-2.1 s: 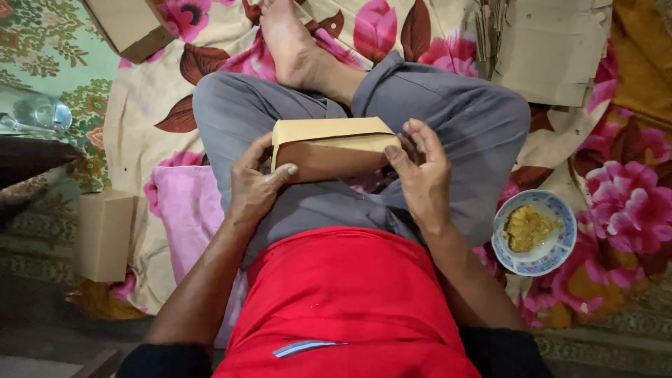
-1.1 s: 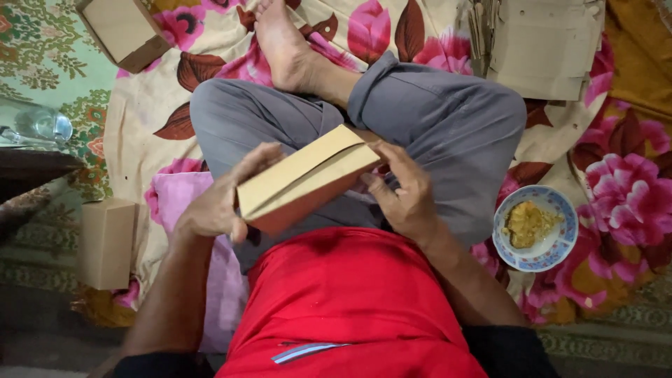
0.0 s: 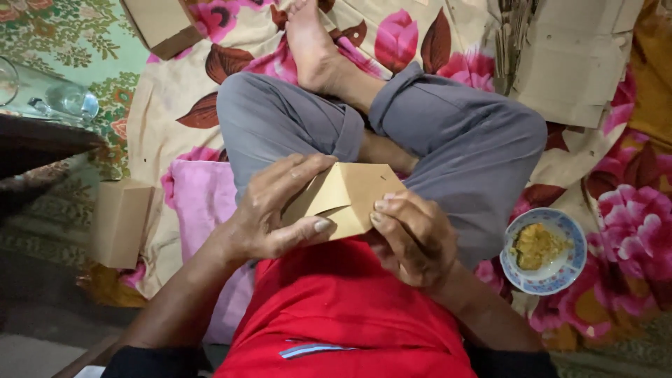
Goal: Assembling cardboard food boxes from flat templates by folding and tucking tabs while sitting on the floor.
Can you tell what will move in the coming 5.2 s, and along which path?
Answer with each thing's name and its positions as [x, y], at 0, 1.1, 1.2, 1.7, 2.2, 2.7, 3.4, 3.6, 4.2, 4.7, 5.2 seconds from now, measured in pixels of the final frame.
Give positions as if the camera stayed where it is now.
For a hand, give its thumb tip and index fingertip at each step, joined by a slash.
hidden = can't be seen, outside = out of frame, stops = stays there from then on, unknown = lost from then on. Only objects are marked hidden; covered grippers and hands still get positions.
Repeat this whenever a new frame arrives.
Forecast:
tan cardboard food box: [344, 201] [322, 223] [320, 226] [317, 228] [322, 218] [324, 200] [346, 184] [344, 188] [394, 157] [372, 166] [368, 168]
left hand: [330, 226]/[333, 161] [300, 199]/[299, 143] [298, 196]/[297, 148] [289, 175]/[295, 132] [309, 186]/[313, 147] [325, 201]/[322, 155] [338, 228]/[335, 157] [318, 212]/[327, 156] [338, 196]/[323, 146] [328, 187]/[307, 135] [314, 184]/[309, 147]
right hand: [363, 234]/[369, 215] [360, 271]/[354, 275] [357, 275]/[360, 279] [362, 281]/[369, 286] [365, 260]/[376, 244] [367, 215]/[390, 185] [373, 192]/[398, 131] [395, 172]/[385, 137] [445, 125]/[407, 125] [436, 140]/[407, 132] [422, 146]/[403, 149]

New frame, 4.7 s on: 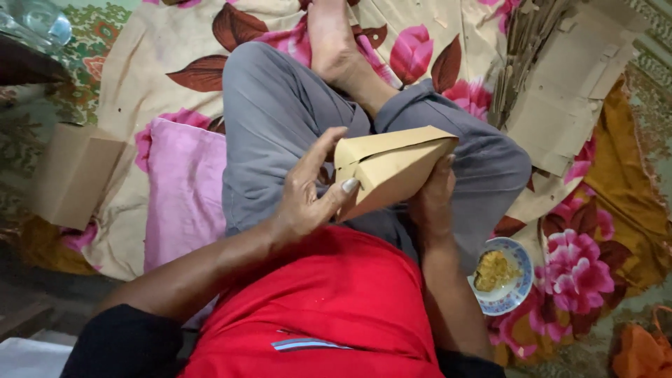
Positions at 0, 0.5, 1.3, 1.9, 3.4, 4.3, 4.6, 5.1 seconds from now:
tan cardboard food box: [391, 170] [387, 171] [364, 169] [347, 154] [389, 164] stops
left hand: [354, 182]/[342, 125] [340, 176]/[345, 138] [324, 164]/[333, 126] [322, 148]/[325, 111] [373, 145]/[380, 132] [386, 180]/[391, 130] [377, 171]/[385, 128] [376, 151]/[383, 135]
right hand: [451, 158]/[420, 144] [436, 161]/[412, 160] [378, 181]/[405, 140] [361, 157]/[380, 117] [409, 155]/[412, 149] [398, 157]/[403, 149] stops

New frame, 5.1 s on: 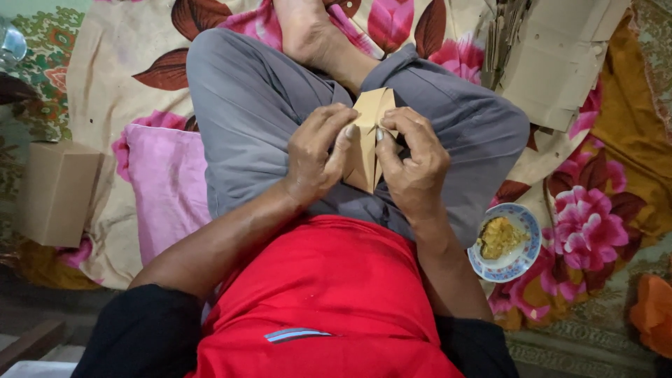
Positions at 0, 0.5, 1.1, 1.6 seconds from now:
tan cardboard food box: [368, 140] [366, 141] [360, 134] [358, 127]
left hand: [352, 126]/[358, 107] [344, 122]/[356, 110] [375, 154]/[346, 104] [313, 112]/[313, 90]
right hand: [382, 129]/[382, 122] [382, 133]/[379, 124] [368, 135]/[376, 116] [406, 115]/[419, 87]

